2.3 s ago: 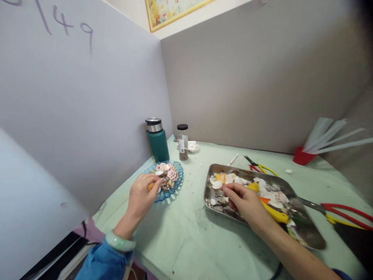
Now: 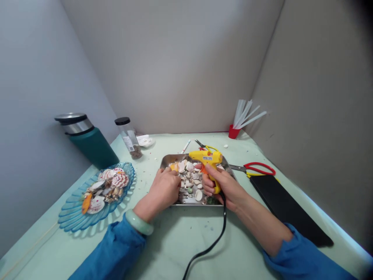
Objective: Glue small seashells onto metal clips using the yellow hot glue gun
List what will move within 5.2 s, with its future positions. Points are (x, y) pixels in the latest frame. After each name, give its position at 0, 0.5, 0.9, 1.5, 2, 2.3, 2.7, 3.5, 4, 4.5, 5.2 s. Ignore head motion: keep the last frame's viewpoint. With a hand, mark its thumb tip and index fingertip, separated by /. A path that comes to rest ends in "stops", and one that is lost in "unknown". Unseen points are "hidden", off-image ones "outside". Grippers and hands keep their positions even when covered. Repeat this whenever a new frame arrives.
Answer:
yellow hot glue gun: (209, 162) (204, 167) (204, 166) (200, 174) (194, 192) (195, 194) (193, 196) stops
small metal clip: (178, 177) (191, 182) (190, 183) (175, 177) (171, 175) stops
left hand: (178, 185)/(180, 189) (186, 183)/(189, 187) (188, 185)/(191, 184) (171, 178)/(174, 178) (167, 176)/(169, 178) stops
right hand: (205, 163)/(197, 168) (193, 180)/(194, 174) (193, 181)/(193, 173) (195, 184)/(200, 185) (196, 195)/(191, 192) (197, 197)/(192, 196) stops

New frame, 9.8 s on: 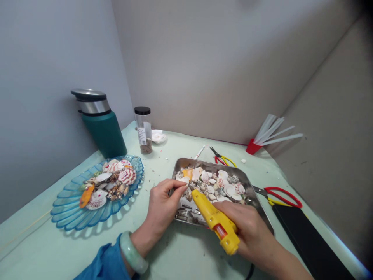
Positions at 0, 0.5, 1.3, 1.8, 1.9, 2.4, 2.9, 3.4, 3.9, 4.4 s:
yellow hot glue gun: (216, 220) (216, 217) (216, 221) (216, 223) (216, 222) (216, 221) (216, 220) (233, 202) (230, 201) (230, 200)
right hand: (216, 223)/(212, 218) (217, 222)/(211, 213) (217, 225)/(212, 217) (217, 225)/(212, 217) (217, 225)/(212, 217) (218, 224)/(211, 215) (217, 224)/(211, 216) (222, 216)/(222, 217) (223, 210)/(215, 211) (221, 208)/(215, 211)

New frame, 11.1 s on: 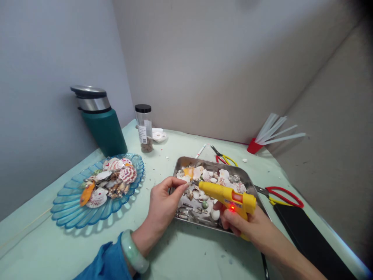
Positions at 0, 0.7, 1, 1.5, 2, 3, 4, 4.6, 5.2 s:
yellow hot glue gun: (231, 199) (231, 199) (232, 198) (231, 199) (232, 199) (232, 199) (222, 222) (219, 216) (219, 216)
small metal clip: (189, 184) (189, 184) (189, 184) (189, 184) (188, 183) (189, 182) (183, 180) (181, 178) (186, 182)
left hand: (186, 184)/(186, 186) (185, 184)/(186, 186) (186, 184)/(186, 186) (185, 184)/(186, 186) (184, 184)/(185, 185) (184, 183)/(184, 186) (180, 181)/(181, 182) (178, 179)/(179, 180) (183, 183)/(183, 185)
right hand: (220, 208)/(215, 210) (221, 208)/(216, 210) (220, 207)/(216, 209) (220, 209)/(219, 215) (221, 208)/(218, 211) (220, 208)/(215, 207) (218, 196)/(215, 195) (196, 186)/(196, 187) (205, 178)/(204, 180)

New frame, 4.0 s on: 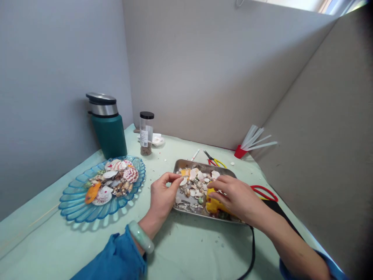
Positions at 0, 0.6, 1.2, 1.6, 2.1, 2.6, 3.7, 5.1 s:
small metal clip: (183, 177) (181, 176) (185, 179) (189, 182) stops
small white seashell: hidden hidden (200, 174) (195, 178) (194, 181) stops
left hand: (181, 178)/(181, 180) (179, 177)/(180, 178) (183, 180)/(183, 182) (186, 183)/(187, 185) stops
right hand: (212, 191)/(209, 190) (194, 183)/(193, 184) (203, 174)/(201, 176) (199, 180)/(198, 181) (197, 183)/(197, 183) (198, 182)/(197, 181) (199, 183)/(199, 178) (197, 183)/(196, 183)

